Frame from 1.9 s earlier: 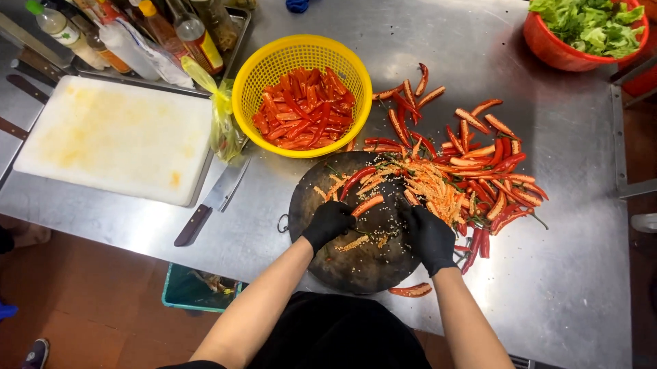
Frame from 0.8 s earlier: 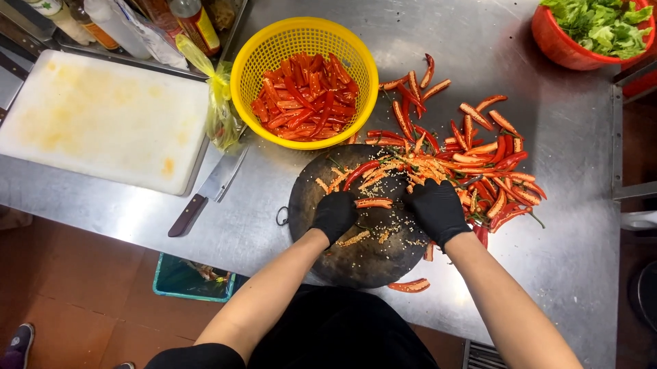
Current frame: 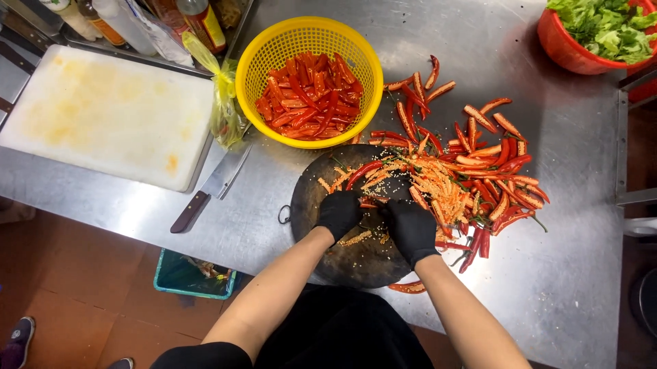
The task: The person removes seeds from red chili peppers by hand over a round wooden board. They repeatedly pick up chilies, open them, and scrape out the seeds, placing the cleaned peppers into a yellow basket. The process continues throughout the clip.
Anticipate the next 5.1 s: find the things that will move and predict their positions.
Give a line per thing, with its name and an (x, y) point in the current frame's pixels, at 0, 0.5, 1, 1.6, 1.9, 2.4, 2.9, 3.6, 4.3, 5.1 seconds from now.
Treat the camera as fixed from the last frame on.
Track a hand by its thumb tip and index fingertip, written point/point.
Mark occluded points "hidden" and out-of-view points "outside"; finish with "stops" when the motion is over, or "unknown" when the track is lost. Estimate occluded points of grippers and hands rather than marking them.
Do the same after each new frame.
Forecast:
metal spoon: hidden (376, 208) (405, 190) (406, 196) (404, 199) (402, 205) (399, 210) (407, 203) (415, 197) hidden
red chili half: (369, 203) (383, 197) (380, 199) (330, 109) hidden hidden hidden hidden hidden hidden
red chili half: hidden hidden hidden hidden hidden hidden (373, 200) (379, 203) (337, 100) hidden
left hand: (366, 206)/(357, 206) (369, 206)/(361, 209) (367, 216)/(360, 212) (347, 141)/(339, 138) (426, 203)/(429, 200) (436, 205)/(437, 208) (364, 217)/(360, 208) (369, 221)/(364, 224) (359, 134)/(355, 147) (441, 231)/(440, 230)
right hand: (383, 212)/(389, 210) (372, 211)/(379, 217) (398, 202)/(404, 197) (398, 204)/(406, 216) (393, 215)/(401, 214) (396, 219)/(403, 223) (392, 213)/(399, 219) (385, 219)/(393, 216) (406, 202)/(414, 212) (425, 224)/(431, 220)

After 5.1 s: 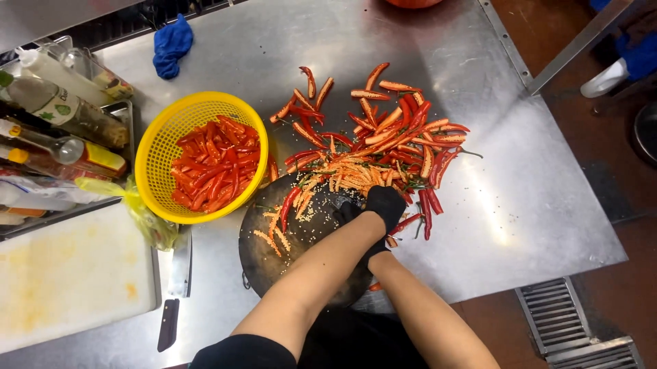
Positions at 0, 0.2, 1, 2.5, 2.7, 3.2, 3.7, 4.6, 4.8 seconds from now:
metal spoon: hidden hidden hidden (363, 199) (352, 208) (323, 230) (351, 198) stops
left hand: (392, 212)/(392, 210) (384, 192)/(382, 189) (306, 231)/(306, 231) (312, 228)/(315, 232) (311, 228)/(315, 234) (310, 229)/(311, 233) (300, 231)/(300, 230) (322, 94)/(304, 78) (333, 110)/(319, 99)
right hand: (368, 217)/(372, 210) (356, 217)/(360, 209) (351, 219)/(354, 221) (336, 229)/(334, 228) (333, 232)/(327, 227) (319, 230)/(327, 230) (345, 196)/(355, 200) (345, 206)/(353, 206) (347, 205)/(354, 203)

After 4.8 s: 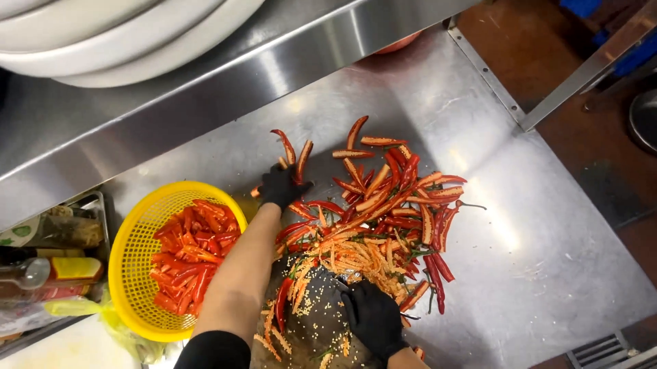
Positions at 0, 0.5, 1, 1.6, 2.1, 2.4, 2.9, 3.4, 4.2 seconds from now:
metal spoon: (346, 288) (344, 296) (346, 306) (357, 313) (366, 318) (325, 346) (312, 341) (367, 299) hidden
bunch of split red chilies: (288, 189) (286, 239) (292, 239) stops
red chili half: hidden hidden (326, 287) (318, 308) (313, 324) (318, 308) (323, 303) (321, 315) (323, 312)
left hand: (314, 181)/(298, 167) (310, 239)/(307, 238) (334, 298)/(330, 303) (315, 316)/(312, 310) (314, 346)/(315, 343) (311, 332)/(312, 331) (320, 328)/(320, 326) (323, 332)/(318, 330) (321, 326)/(316, 325)
right hand: (344, 296)/(351, 290) (340, 298)/(351, 296) (336, 304)/(350, 307) (343, 322)/(345, 316) (326, 331)/(329, 321) (320, 357)/(327, 345) (316, 343)/(317, 339) (348, 325)/(341, 323) (331, 317)/(337, 321)

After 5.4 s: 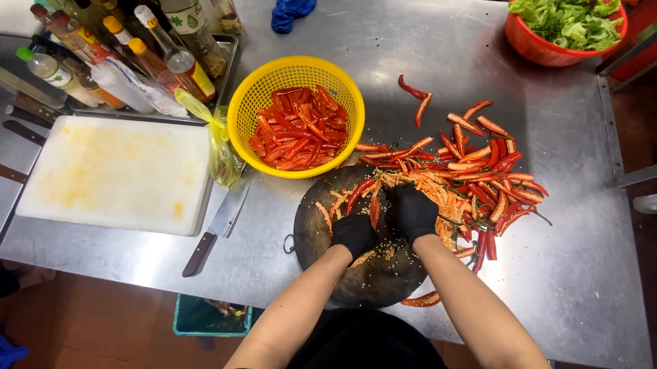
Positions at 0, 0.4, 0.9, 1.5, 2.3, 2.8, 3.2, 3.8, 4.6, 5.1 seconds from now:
metal spoon: hidden (400, 202) (400, 201) (398, 202) (409, 213) (459, 240) (466, 222) (441, 232) (409, 244) (408, 228)
red chili half: (375, 210) (353, 165) hidden hidden hidden hidden hidden hidden hidden hidden
red chili half: hidden hidden hidden hidden (377, 198) (391, 200) (383, 225) (381, 223) (380, 216) (375, 222)
left hand: (379, 234)/(367, 224) (362, 184)/(358, 193) (381, 159)/(381, 142) (387, 151)/(379, 149) (365, 200)/(359, 213) (384, 207)/(381, 213) (371, 226)/(366, 226) (373, 228)/(368, 228) (372, 233)/(364, 228) (367, 231)/(363, 229)
right hand: (387, 199)/(395, 200) (392, 204)/(399, 209) (393, 202)/(400, 207) (393, 204)/(398, 204) (402, 226)/(410, 224) (414, 224)/(418, 220) (418, 238)/(423, 234) (404, 232)/(404, 233) (373, 232)/(380, 229) (376, 227)/(383, 224)

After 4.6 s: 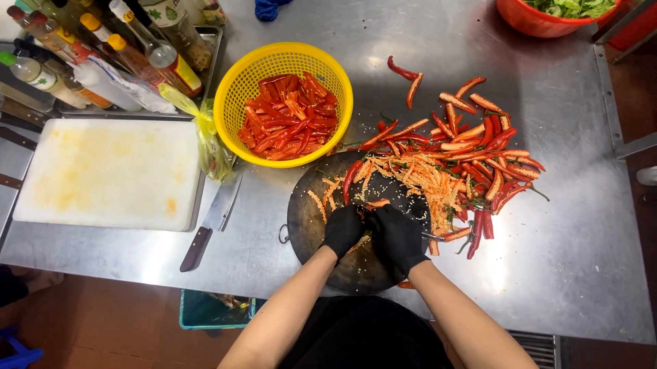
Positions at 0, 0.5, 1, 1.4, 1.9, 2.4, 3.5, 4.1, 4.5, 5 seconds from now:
metal spoon: (406, 230) (404, 213) (402, 198) (400, 198) (407, 196) (407, 193) (410, 197) (410, 199) hidden hidden
red chili half: (376, 204) (372, 210) (374, 211) (371, 208) (314, 103) hidden hidden hidden hidden hidden
red chili half: hidden hidden hidden hidden hidden hidden (373, 210) (381, 204) (371, 197) (373, 209)
left hand: (368, 221)/(361, 217) (364, 220)/(360, 218) (360, 221)/(358, 219) (354, 214)/(352, 216) (329, 149)/(323, 123) (363, 152)/(356, 130) (367, 191)/(380, 175) (381, 217)/(366, 210) (364, 204)/(360, 206) (363, 206)/(357, 209)
right hand: (368, 220)/(375, 216) (371, 214)/(378, 211) (395, 201)/(403, 207) (390, 205)/(400, 210) (401, 198)/(409, 205) (402, 197)/(410, 205) (402, 200)/(410, 207) (401, 201)/(409, 209) (407, 216)/(412, 211) (404, 210)/(410, 208)

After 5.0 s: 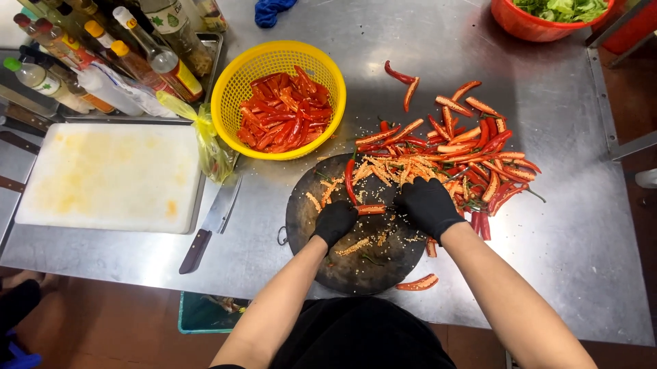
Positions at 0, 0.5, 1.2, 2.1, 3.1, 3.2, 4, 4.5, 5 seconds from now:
metal spoon: hidden hidden (410, 229) (398, 196) (402, 195) (401, 196) (395, 193) (373, 211) (380, 198)
red chili half: hidden hidden hidden hidden hidden hidden (372, 199) (368, 213) (366, 209)
left hand: (360, 207)/(354, 209) (362, 207)/(353, 214) (368, 227)/(360, 222) (359, 212)/(360, 218) (393, 137)/(389, 134) (406, 132)/(403, 129) (369, 215)/(367, 205) (361, 240)/(357, 244) (360, 226)/(355, 232)
right hand: (401, 210)/(407, 208) (393, 209)/(398, 210) (376, 228)/(376, 213) (391, 201)/(398, 205) (397, 198)/(401, 199) (397, 200)/(400, 201) (391, 199)/(395, 202) (368, 218)/(379, 221) (371, 209)/(381, 212)

